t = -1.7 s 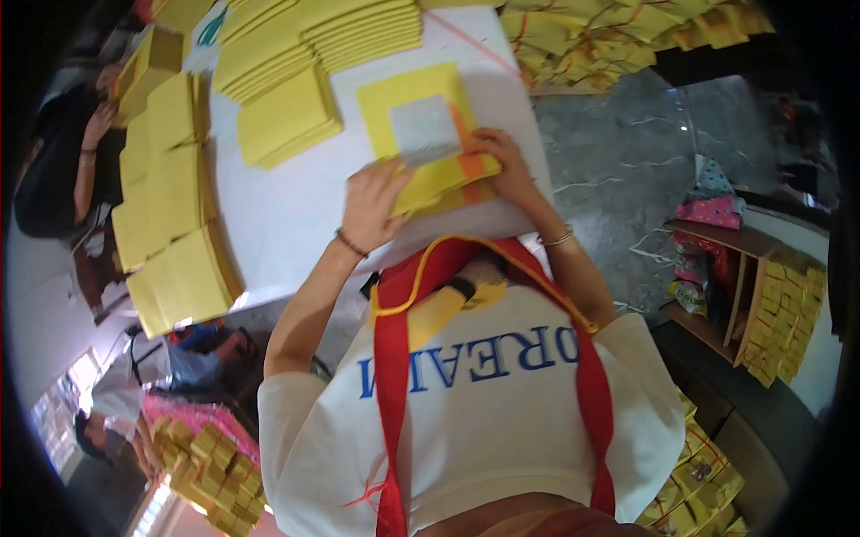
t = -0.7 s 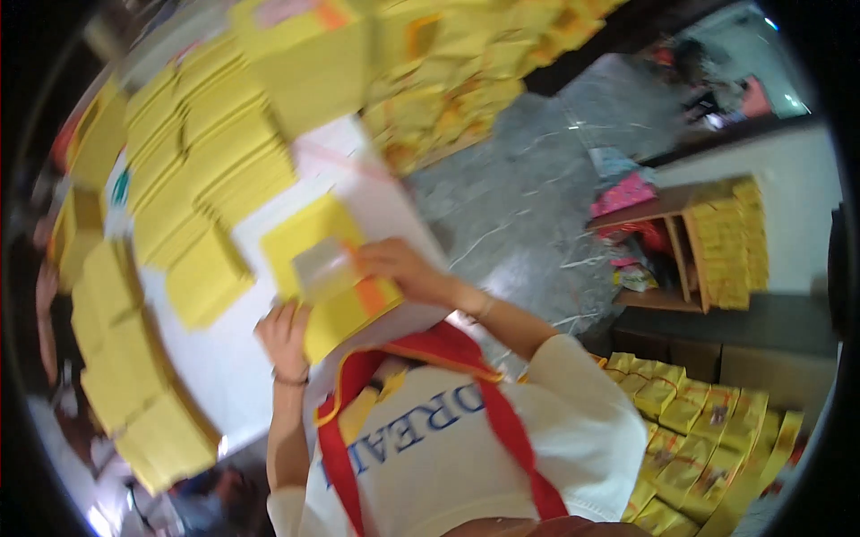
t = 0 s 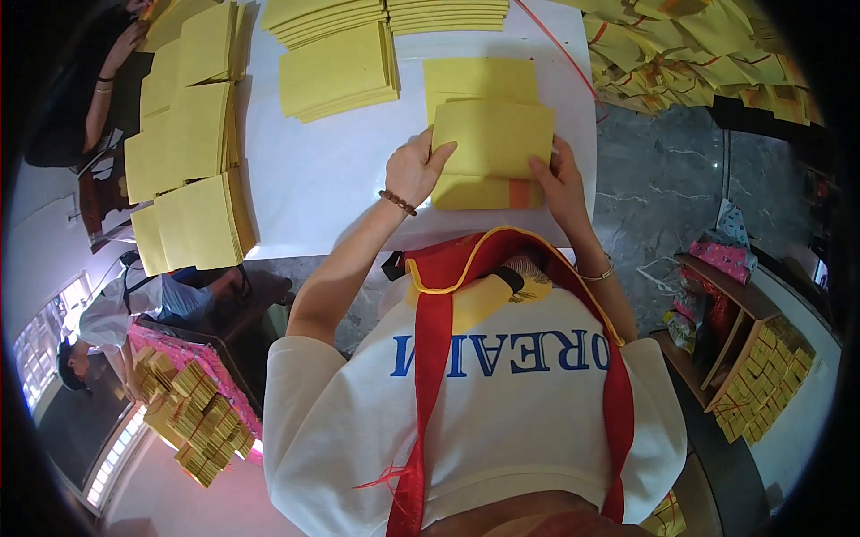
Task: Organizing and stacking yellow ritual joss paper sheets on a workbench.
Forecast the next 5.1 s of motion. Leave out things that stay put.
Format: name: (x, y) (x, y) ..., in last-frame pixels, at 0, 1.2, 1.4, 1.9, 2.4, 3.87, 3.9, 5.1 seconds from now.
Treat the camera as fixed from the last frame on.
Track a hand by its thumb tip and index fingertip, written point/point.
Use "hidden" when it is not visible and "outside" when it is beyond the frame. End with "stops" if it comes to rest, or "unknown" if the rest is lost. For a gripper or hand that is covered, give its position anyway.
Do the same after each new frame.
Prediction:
bundle of yellow joss paper sheets: (492, 138) (489, 133) (478, 126) (483, 123) (491, 128) (332, 64) stops
bundle of yellow joss paper sheets: hidden hidden hidden hidden hidden (471, 133) (471, 133) (488, 146)
left hand: (451, 146)/(442, 142) (511, 158)/(512, 118) (509, 163)/(509, 120) (494, 149)/(496, 114) (496, 151)/(507, 126) (331, 112)/(325, 75) (342, 109)/(336, 73) (474, 171)/(471, 169)
right hand: (533, 158)/(533, 143) (533, 144)/(541, 123) (513, 152)/(519, 121) (492, 155)/(499, 119) (569, 127)/(567, 106) (514, 158)/(515, 142) (520, 156)/(522, 140) (553, 141)/(532, 136)

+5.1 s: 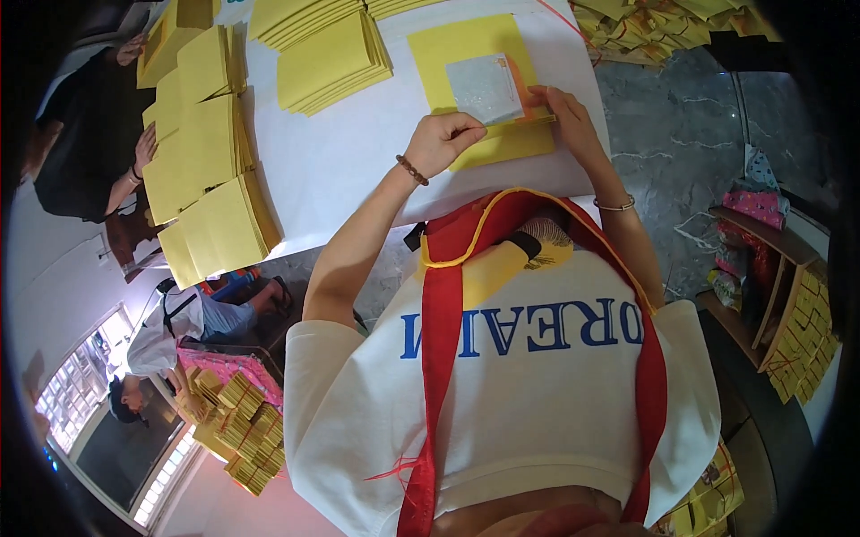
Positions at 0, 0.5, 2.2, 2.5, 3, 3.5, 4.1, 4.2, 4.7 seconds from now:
left hand: (479, 132)/(477, 132) (475, 128)/(474, 129) (458, 144)/(458, 102) (446, 128)/(462, 107) (458, 146)/(454, 132) (459, 117)/(443, 109) (505, 125)/(496, 84) (509, 130)/(499, 91) (495, 132)/(489, 92)
right hand: (551, 89)/(531, 90) (550, 90)/(532, 90) (537, 116)/(533, 93) (543, 116)/(541, 87) (530, 140)/(528, 126) (526, 113)/(530, 88) (523, 111)/(528, 86) (522, 113)/(528, 86) (500, 131)/(504, 96)

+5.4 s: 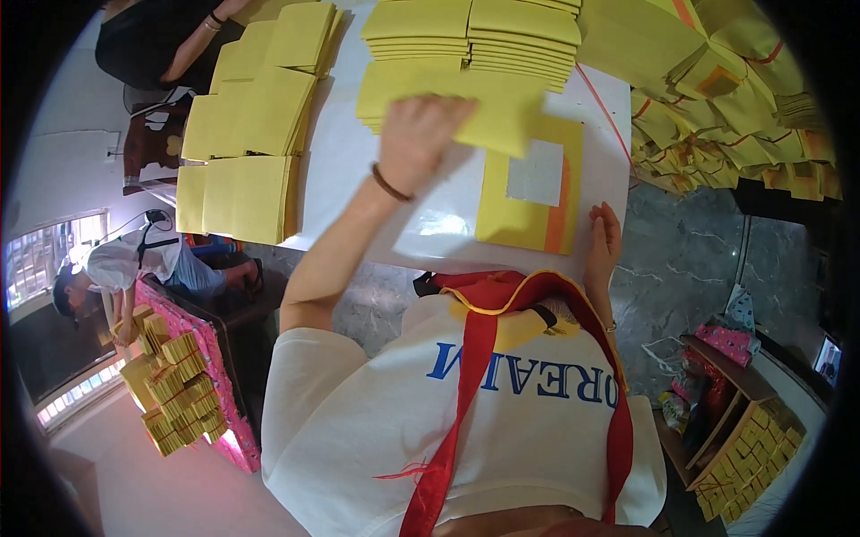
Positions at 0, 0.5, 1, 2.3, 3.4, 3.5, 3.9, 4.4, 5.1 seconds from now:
bundle of yellow joss paper sheets: (481, 110) (416, 87) (416, 89) (409, 88) stops
left hand: (447, 132)/(474, 104) (404, 110)/(420, 89) (421, 120)/(419, 94) (515, 221)/(513, 215) (508, 209)/(508, 210) (509, 210)/(508, 211) (512, 213)/(509, 213) (512, 217)/(510, 217) (491, 204)/(499, 192)
right hand: (600, 218)/(602, 202) (584, 219)/(584, 206) (581, 216)/(582, 203) (590, 208)/(578, 197) (579, 214)/(574, 200) (579, 213)/(575, 199) (572, 213)/(570, 200) (575, 214)/(571, 200) (566, 223)/(565, 211)

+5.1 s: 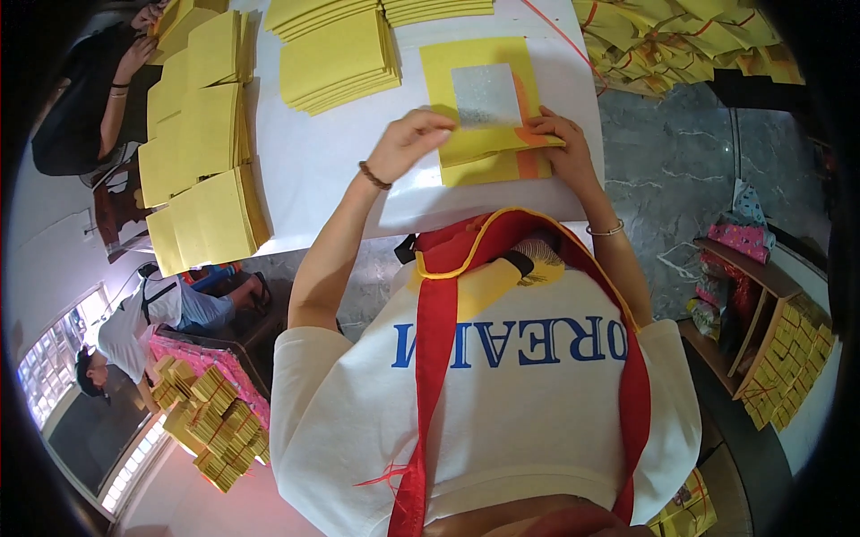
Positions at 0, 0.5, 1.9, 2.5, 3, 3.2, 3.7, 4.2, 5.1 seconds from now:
bundle of yellow joss paper sheets: (492, 118) (497, 115) (485, 118) (486, 119) (482, 119) (486, 119) (484, 117) (483, 116) (345, 56)
left hand: (451, 145)/(456, 130) (438, 141)/(462, 124) (453, 134)/(429, 106) (509, 149)/(507, 112) (491, 151)/(494, 115) (473, 150)/(474, 112) (471, 152)/(494, 114) (476, 133)/(492, 107) (320, 77)/(337, 50)
right hand: (540, 145)/(535, 133) (546, 150)/(547, 131) (528, 133)/(533, 110) (525, 132)/(531, 110) (474, 128)/(474, 94) (474, 126)/(477, 94) (475, 124)/(471, 95) (523, 94)/(518, 71) (544, 115)/(537, 102)

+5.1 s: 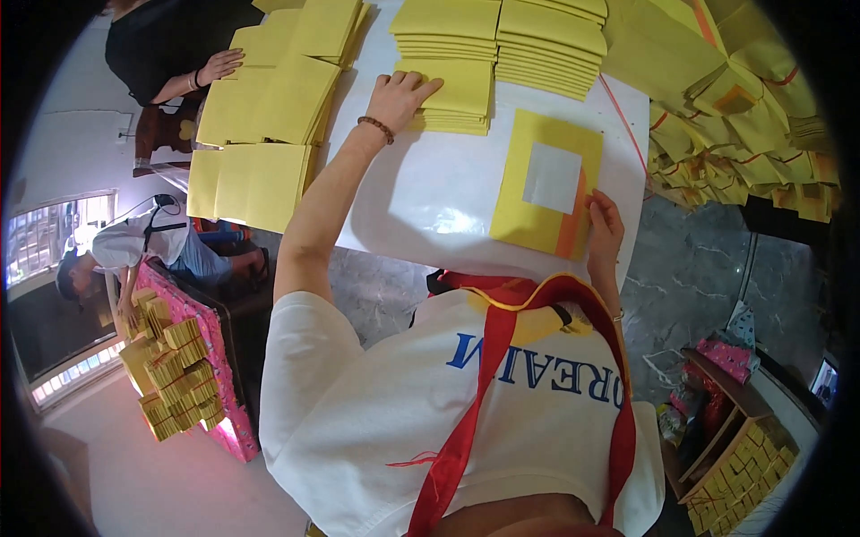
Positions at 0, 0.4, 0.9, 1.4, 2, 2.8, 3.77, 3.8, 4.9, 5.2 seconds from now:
bundle of yellow joss paper sheets: (548, 183) (548, 183) (548, 183) (547, 183) (546, 192) (549, 190) (550, 200) stops
left hand: (414, 96)/(440, 78) (421, 125)/(437, 78) (498, 199)/(506, 163) (523, 242)/(539, 216) (526, 205)/(521, 203) (517, 212)/(525, 190) (507, 203)/(501, 202) (508, 201)/(502, 200) (542, 211)/(552, 185) (556, 230)/(569, 190)
right hand: (594, 204)/(592, 191) (604, 209)/(604, 197) (595, 211)/(590, 197) (585, 213)/(585, 197) (591, 207)/(586, 196) (579, 216)/(583, 208) (575, 235)/(576, 222) (575, 233)/(577, 218) (569, 219)/(579, 197) (567, 220)/(579, 198)

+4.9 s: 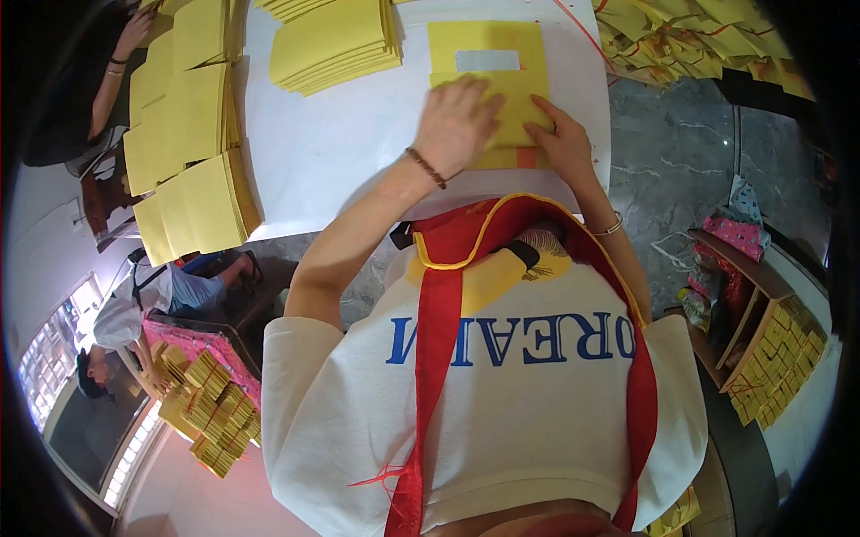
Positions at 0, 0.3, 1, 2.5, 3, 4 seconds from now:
bundle of yellow joss paper sheets: (490, 110) (492, 112) (492, 110) (321, 22) (332, 27) (323, 31)
left hand: (491, 127)/(495, 95) (516, 142)/(517, 95) (442, 104)/(433, 76) (292, 50)/(304, 25) (315, 62)/(329, 31) (441, 114)/(427, 68)
right hand: (527, 126)/(533, 99) (526, 128)/(533, 101) (472, 131)/(472, 92) (572, 110)/(567, 98) (565, 114)/(560, 102) (564, 109)/(559, 94)

